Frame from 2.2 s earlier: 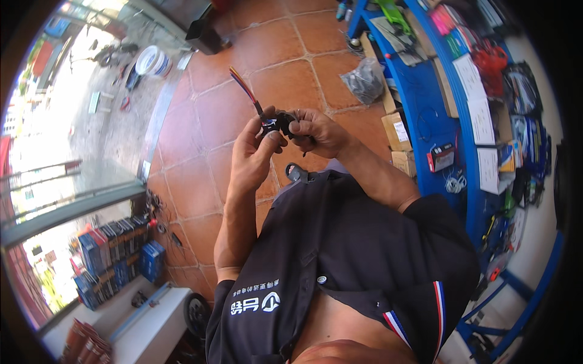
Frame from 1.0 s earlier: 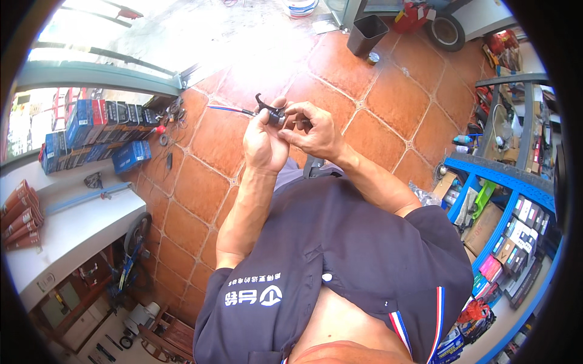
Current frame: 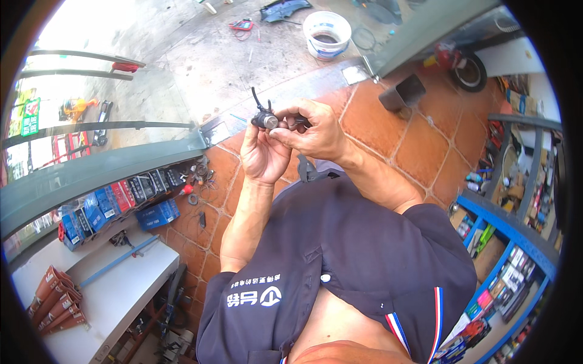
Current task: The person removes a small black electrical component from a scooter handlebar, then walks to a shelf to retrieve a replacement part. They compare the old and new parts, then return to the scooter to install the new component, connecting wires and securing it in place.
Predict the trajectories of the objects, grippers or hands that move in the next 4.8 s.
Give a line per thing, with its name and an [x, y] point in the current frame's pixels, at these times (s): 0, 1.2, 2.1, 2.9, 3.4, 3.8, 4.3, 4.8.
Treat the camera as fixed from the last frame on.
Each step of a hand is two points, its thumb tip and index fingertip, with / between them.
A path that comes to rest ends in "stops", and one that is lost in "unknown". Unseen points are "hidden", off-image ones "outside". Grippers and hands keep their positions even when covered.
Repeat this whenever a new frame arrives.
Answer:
black ignition switch with clamp and colored wires: [265, 120] [165, 1] [136, 2] outside outside outside outside outside
bunch of black-headed keys: [301, 122] outside outside outside outside outside outside outside
left hand: [248, 123]/[267, 115] [160, 4]/outside [132, 3]/[132, 2] outside outside outside outside outside
right hand: [277, 133]/[276, 111] [171, 0]/outside [142, 0]/outside outside outside outside outside outside

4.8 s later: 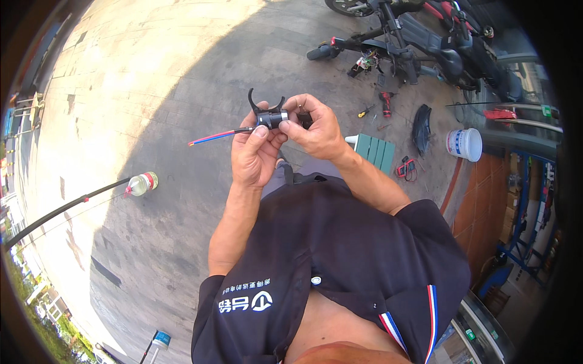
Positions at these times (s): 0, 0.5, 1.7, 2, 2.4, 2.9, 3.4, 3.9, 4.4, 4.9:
black ignition switch with clamp and colored wires: [271, 118] [251, 58] outside outside outside outside outside stops
bunch of black-headed keys: [304, 119] hidden outside outside outside outside outside outside outside outside
left hand: [264, 128]/[265, 104] [249, 63]/[246, 43] outside outside outside outside outside stops
right hand: [283, 125]/[285, 111] [266, 62]/[264, 55] outside outside outside outside outside outside outside outside

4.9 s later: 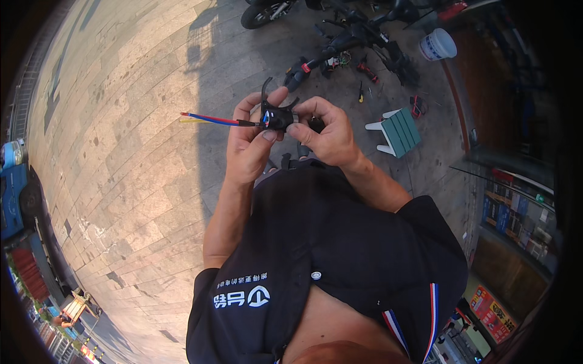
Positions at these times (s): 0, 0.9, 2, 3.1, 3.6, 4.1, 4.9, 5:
black ignition switch with clamp and colored wires: [278, 118] [268, 112] [272, 117] [289, 127] [273, 123] [282, 115] [274, 121] [273, 122]
bunch of black-headed keys: [315, 124] [310, 128] [319, 123] [328, 130] [314, 134] [315, 121] [310, 117] [309, 117]
left hand: [273, 132]/[266, 93] [262, 118]/[273, 96] [247, 113]/[274, 99] [287, 134]/[290, 103] [281, 129]/[272, 100] [280, 128]/[273, 96] [258, 122]/[270, 105] [255, 122]/[270, 106]
right hand: [289, 130]/[294, 118] [285, 127]/[289, 113] [293, 131]/[290, 110] [308, 133]/[305, 117] [291, 136]/[292, 121] [294, 123]/[289, 106] [290, 116]/[286, 108] [289, 117]/[285, 110]

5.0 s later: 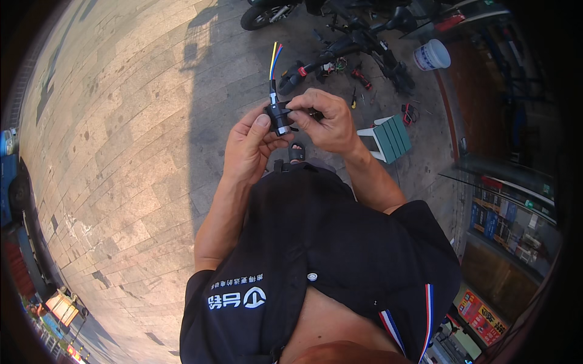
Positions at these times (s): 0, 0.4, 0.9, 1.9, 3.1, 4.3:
black ignition switch with clamp and colored wires: [279, 117] [265, 120] [251, 126] [271, 130] [271, 121] [270, 115]
bunch of black-headed keys: [315, 115] [302, 118] [287, 120] [312, 137] [308, 119] [304, 117]
left hand: [262, 116]/[276, 103] [247, 118]/[266, 104] [234, 126]/[251, 106] [255, 139]/[266, 105] [255, 122]/[268, 98] [263, 115]/[276, 104]
right hand: [295, 114]/[293, 106] [281, 117]/[278, 111] [268, 121]/[263, 115] [287, 129]/[285, 123] [292, 118]/[286, 111] [287, 114]/[285, 106]

